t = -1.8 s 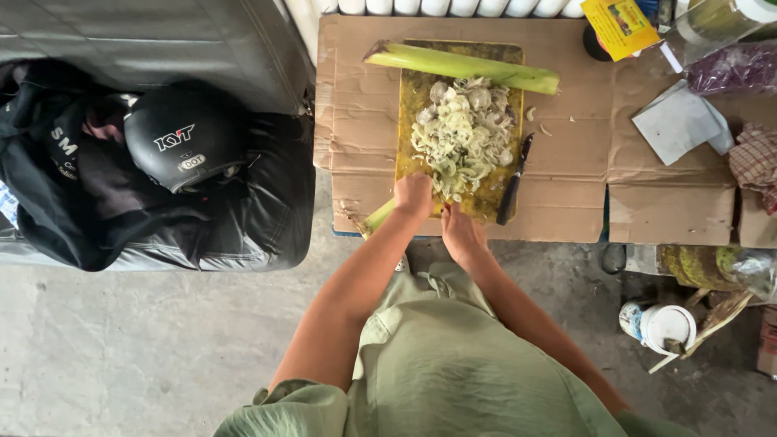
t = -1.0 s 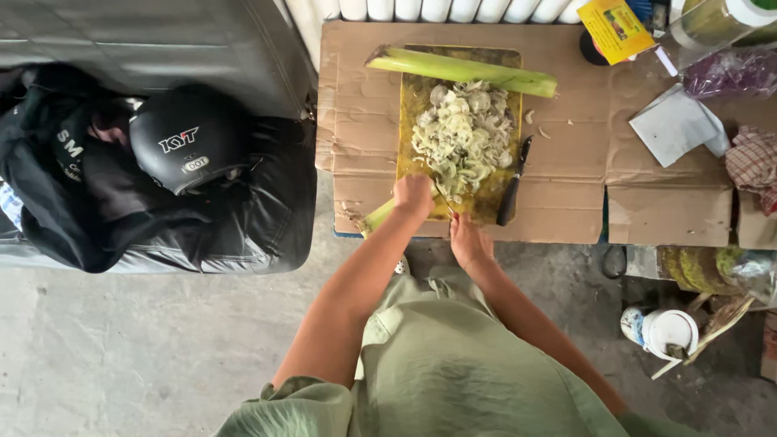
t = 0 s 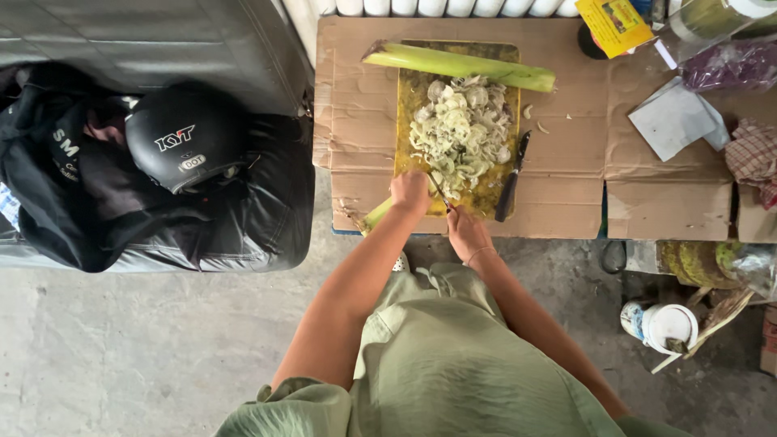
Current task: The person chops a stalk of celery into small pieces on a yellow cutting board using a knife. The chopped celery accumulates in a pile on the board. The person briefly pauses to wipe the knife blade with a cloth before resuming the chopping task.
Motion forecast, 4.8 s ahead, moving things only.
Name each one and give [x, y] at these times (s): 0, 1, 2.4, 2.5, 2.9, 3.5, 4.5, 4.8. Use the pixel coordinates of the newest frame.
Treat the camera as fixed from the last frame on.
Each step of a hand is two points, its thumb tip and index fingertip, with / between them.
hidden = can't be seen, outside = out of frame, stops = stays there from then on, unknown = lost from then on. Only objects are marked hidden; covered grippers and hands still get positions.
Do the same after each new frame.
right hand: [452, 212]/[455, 217] [442, 206]/[447, 209] [436, 202]/[443, 205] [440, 208]/[447, 208] [444, 210]/[452, 213] [456, 217]/[461, 217] [447, 214]/[452, 217] [441, 206]/[447, 206]

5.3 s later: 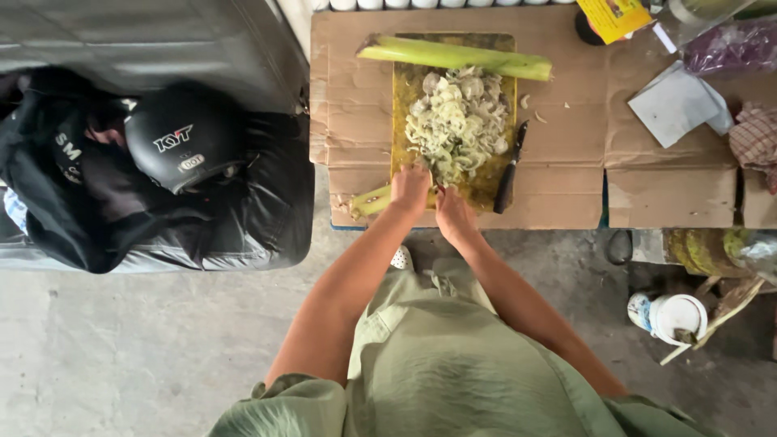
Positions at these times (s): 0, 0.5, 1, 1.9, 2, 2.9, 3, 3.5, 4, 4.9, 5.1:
red-handled knife: [438, 187] [446, 205] [448, 202] [439, 190] [444, 200] [445, 201] [443, 199] [436, 188] [441, 203] stops
right hand: [440, 194]/[446, 196] [448, 210]/[454, 213] [449, 205]/[453, 206] [442, 197]/[446, 197] [443, 203]/[449, 203] [446, 206]/[451, 209] [443, 203]/[449, 203] [439, 193]/[446, 196] [446, 209]/[449, 214] stops

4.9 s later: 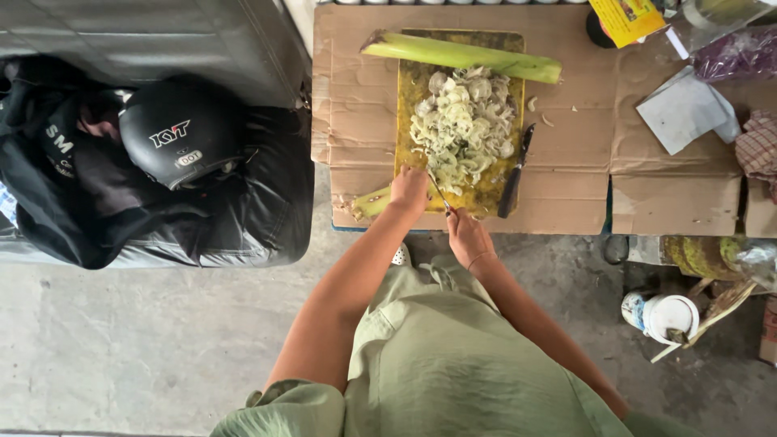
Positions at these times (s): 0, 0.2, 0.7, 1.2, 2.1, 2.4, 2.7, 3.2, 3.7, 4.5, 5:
red-handled knife: [446, 206] [448, 206] [450, 202] [449, 200] [446, 200] [444, 191] [449, 206] [441, 195] [445, 198] [441, 189] [448, 203]
right hand: [451, 213]/[456, 218] [449, 212]/[456, 215] [450, 206]/[456, 208] [454, 211]/[455, 213] [445, 205]/[453, 205] [449, 197]/[449, 206] [452, 211]/[455, 216] [442, 201]/[449, 205] [448, 206]/[452, 204] [442, 196]/[448, 201] [449, 202]/[448, 209]

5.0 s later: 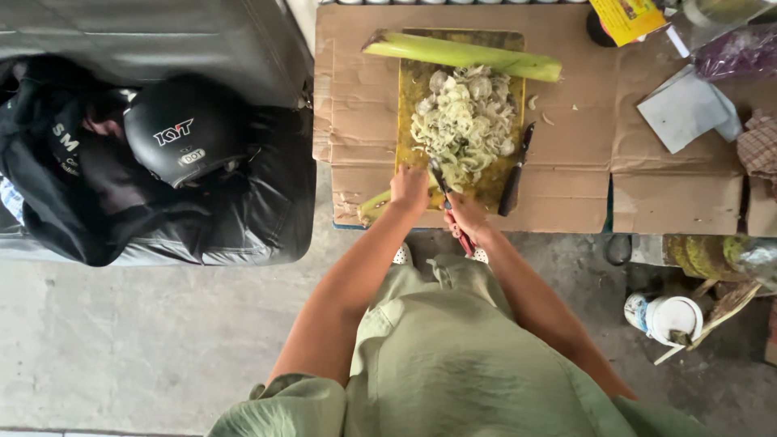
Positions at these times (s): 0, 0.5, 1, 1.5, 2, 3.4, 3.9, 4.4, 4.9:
red-handled knife: [447, 200] [446, 202] [443, 194] [451, 192] [454, 185] [439, 187] [449, 193] [444, 199] [443, 188]

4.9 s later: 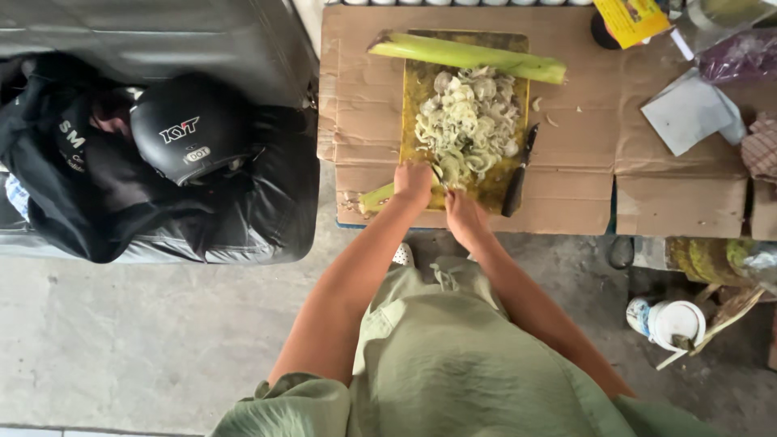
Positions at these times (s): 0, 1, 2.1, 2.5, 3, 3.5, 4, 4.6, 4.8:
red-handled knife: [446, 188] [439, 184] [444, 192] [444, 190] [445, 199] [449, 201] [453, 205] [461, 167] [462, 166]
right hand: [448, 200]/[451, 198] [441, 189]/[447, 194] [443, 196]/[449, 198] [446, 195]/[453, 198] [449, 206]/[453, 210] [446, 204]/[452, 207] [452, 208]/[457, 209] [467, 172]/[470, 176] [468, 168]/[470, 176]

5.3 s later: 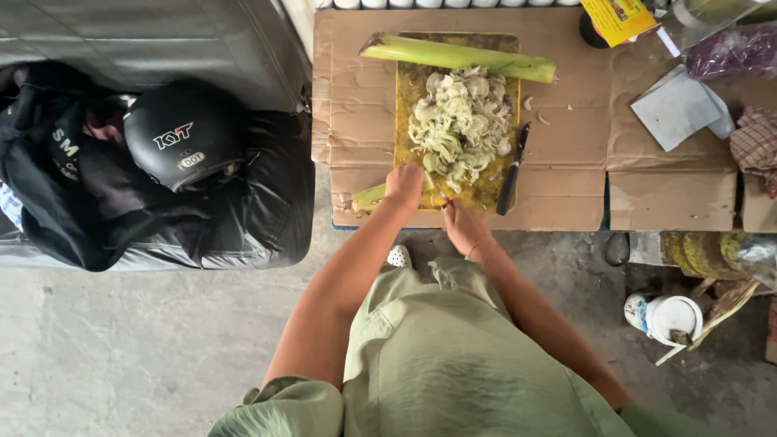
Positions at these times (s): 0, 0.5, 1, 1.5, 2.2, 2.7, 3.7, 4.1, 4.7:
red-handled knife: [446, 200] [445, 203] [437, 189] [446, 197] [439, 194] [446, 200] [443, 203] [431, 188] [447, 200]
right hand: [449, 206]/[451, 207] [448, 209]/[451, 210] [437, 196]/[443, 196] [449, 203]/[448, 208] [440, 203]/[446, 203] [449, 206]/[451, 209] [445, 205]/[447, 206] [436, 192]/[441, 193] [450, 205]/[453, 206]

